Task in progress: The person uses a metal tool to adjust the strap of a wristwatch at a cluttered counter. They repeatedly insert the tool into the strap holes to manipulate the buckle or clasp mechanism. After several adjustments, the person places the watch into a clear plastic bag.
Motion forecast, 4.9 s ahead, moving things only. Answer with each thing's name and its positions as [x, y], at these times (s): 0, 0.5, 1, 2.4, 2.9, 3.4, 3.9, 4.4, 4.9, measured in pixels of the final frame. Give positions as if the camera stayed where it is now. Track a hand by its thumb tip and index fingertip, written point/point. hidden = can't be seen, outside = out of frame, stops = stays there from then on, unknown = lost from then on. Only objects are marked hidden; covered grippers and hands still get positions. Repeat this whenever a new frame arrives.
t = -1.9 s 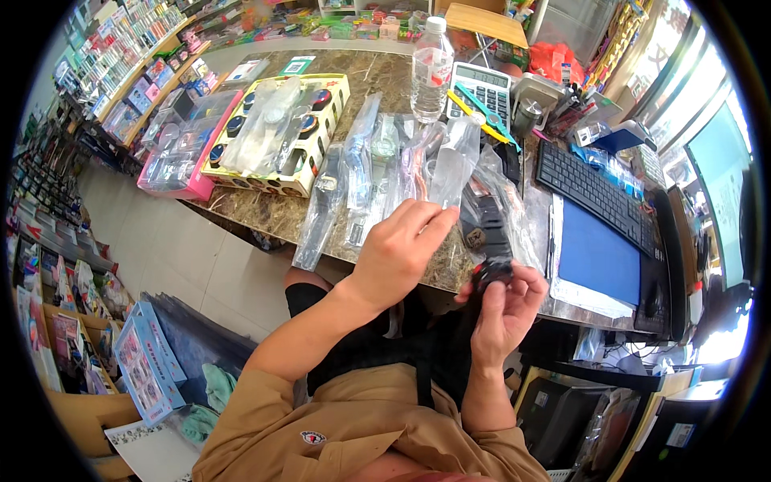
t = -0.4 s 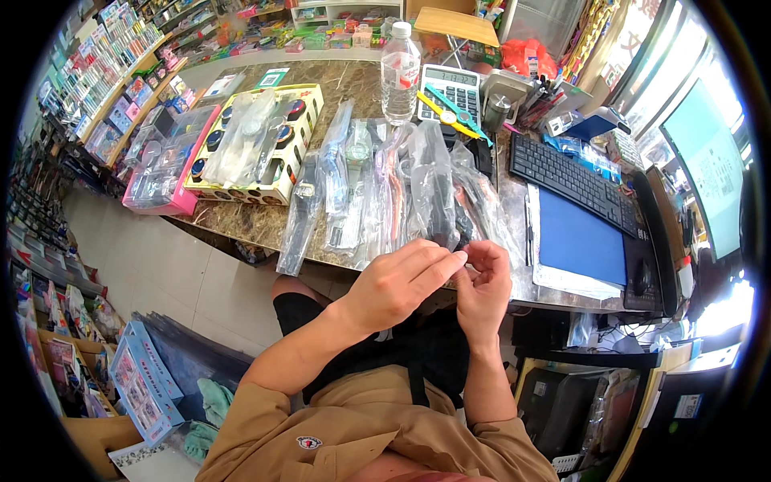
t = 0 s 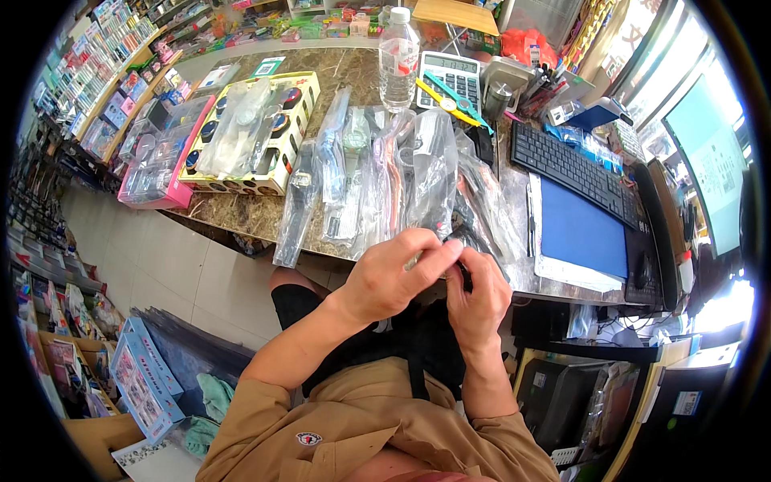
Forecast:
black wristwatch: [455, 247] [446, 222] [438, 210] [385, 172] [354, 144] [339, 101] [317, 99] [334, 110] [345, 121]
clear plastic sleeve: [434, 178] [440, 185] [434, 194] [385, 166] [351, 140] [351, 99] [341, 101] [358, 117] [352, 131]
left hand: [438, 265]/[462, 246] [445, 282]/[465, 272] [441, 288]/[452, 283] [344, 157]/[407, 131] [315, 123]/[359, 113] [279, 106]/[317, 93] [297, 105]/[337, 99] [301, 108]/[347, 93] [311, 93]/[355, 91]
right hand: [453, 260]/[460, 246] [453, 246]/[472, 233] [448, 236]/[453, 242] [426, 185]/[425, 187] [426, 149]/[429, 124] [426, 72]/[421, 77] [414, 57]/[417, 59] [432, 143]/[435, 136] [420, 132]/[422, 137]

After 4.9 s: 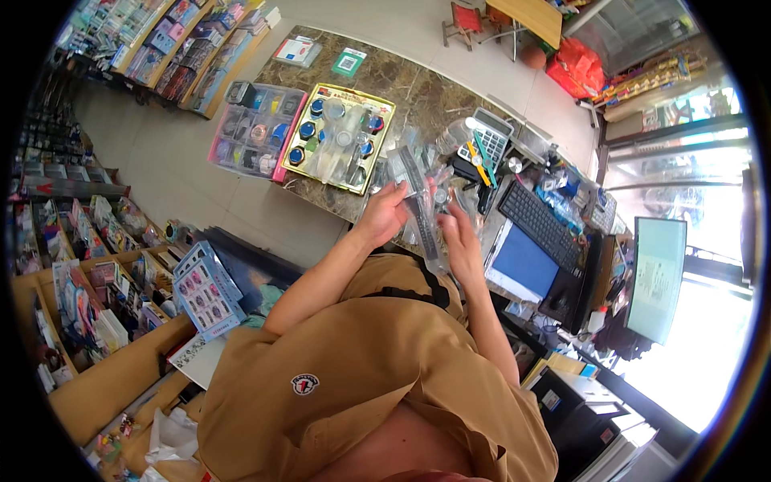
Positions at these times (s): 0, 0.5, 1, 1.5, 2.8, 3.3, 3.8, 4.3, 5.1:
black wristwatch: [416, 199] [427, 212] [431, 205] [430, 201] [498, 260] [460, 238] [471, 237] [449, 223] [426, 190]
clear plastic sleeve: [418, 207] [428, 216] [431, 207] [430, 201] [496, 255] [461, 235] [471, 230] [452, 217] [429, 187]
dark watch in plastic sleeve: [458, 239] [458, 239] [458, 239] [458, 239] [458, 239] [445, 236] [433, 235] [397, 182] [393, 169]
bunch of bagged watches: [407, 163] [407, 163] [407, 163] [407, 163] [407, 163] [407, 163] [407, 163] [407, 163] [413, 187]
left hand: [403, 180]/[425, 179] [427, 203]/[426, 200] [430, 194]/[423, 196] [419, 177]/[416, 180] [394, 213]/[391, 201] [446, 248]/[438, 249] [432, 234]/[423, 233] [390, 194]/[381, 191] [389, 200]/[384, 173]
right hand: [447, 222]/[449, 215] [434, 233]/[434, 230] [443, 211]/[438, 211] [441, 213]/[442, 200] [478, 257]/[487, 253] [451, 242]/[462, 234] [461, 245]/[486, 222] [441, 235]/[467, 214] [409, 203]/[441, 184]

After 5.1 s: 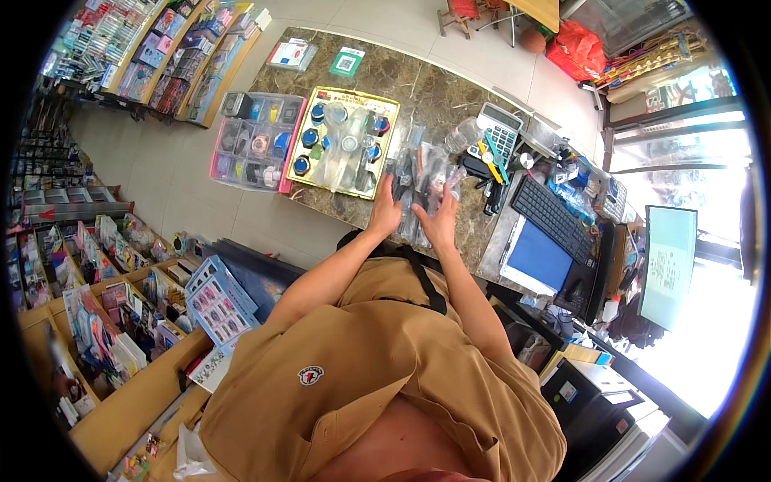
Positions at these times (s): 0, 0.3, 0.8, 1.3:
bunch of bagged watches: [422, 187] [422, 188] [407, 180] [418, 171]
left hand: [398, 202]/[391, 175] [411, 215]/[388, 190] [379, 217]/[370, 197] [243, 184]/[229, 173]
right hand: [419, 205]/[451, 184] [440, 194]/[464, 186] [427, 189]/[437, 181] [381, 195]/[394, 175]

